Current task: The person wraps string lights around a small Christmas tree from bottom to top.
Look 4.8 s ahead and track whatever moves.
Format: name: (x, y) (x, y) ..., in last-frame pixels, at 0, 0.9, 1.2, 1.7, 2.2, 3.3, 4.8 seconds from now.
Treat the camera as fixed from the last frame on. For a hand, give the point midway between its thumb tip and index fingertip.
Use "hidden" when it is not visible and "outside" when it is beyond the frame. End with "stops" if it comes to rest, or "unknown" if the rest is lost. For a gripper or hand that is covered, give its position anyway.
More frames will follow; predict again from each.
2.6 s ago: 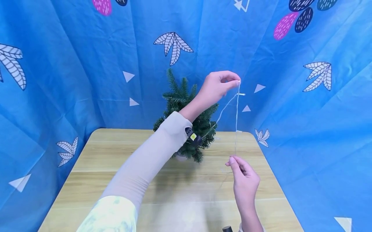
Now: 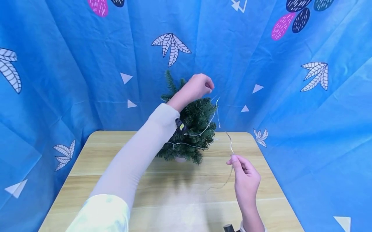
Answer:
white wire string lights: (217, 116) (218, 120) (218, 121) (227, 134) (224, 119) (226, 125) (211, 116)
left hand: (211, 90) (228, 140) (228, 145) (225, 127) (220, 99) (234, 107) (205, 76)
right hand: (231, 158) (231, 158) (231, 158) (227, 157) (222, 159) (216, 145) (213, 158)

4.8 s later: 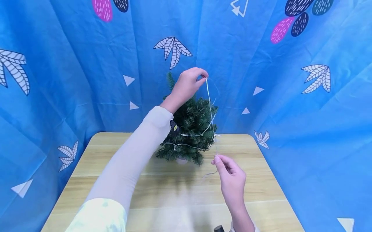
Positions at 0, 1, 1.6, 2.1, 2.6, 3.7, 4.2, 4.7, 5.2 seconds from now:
white wire string lights: (212, 117) (191, 118) (182, 119) (181, 125) (184, 133) (202, 137) (201, 140) (202, 133) (201, 124)
left hand: (206, 78) (173, 64) (163, 69) (158, 85) (163, 95) (194, 135) (191, 144) (191, 140) (192, 133)
right hand: (213, 158) (200, 157) (190, 155) (195, 160) (210, 164) (221, 160) (230, 145) (231, 122) (224, 100)

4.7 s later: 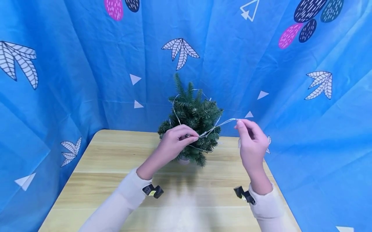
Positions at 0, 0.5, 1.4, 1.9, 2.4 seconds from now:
white wire string lights: (207, 132) (206, 123) (205, 115) stops
left hand: (196, 138) (197, 132) (197, 125) (201, 122) (201, 122)
right hand: (236, 123) (230, 101) (219, 87) (210, 91) (206, 97)

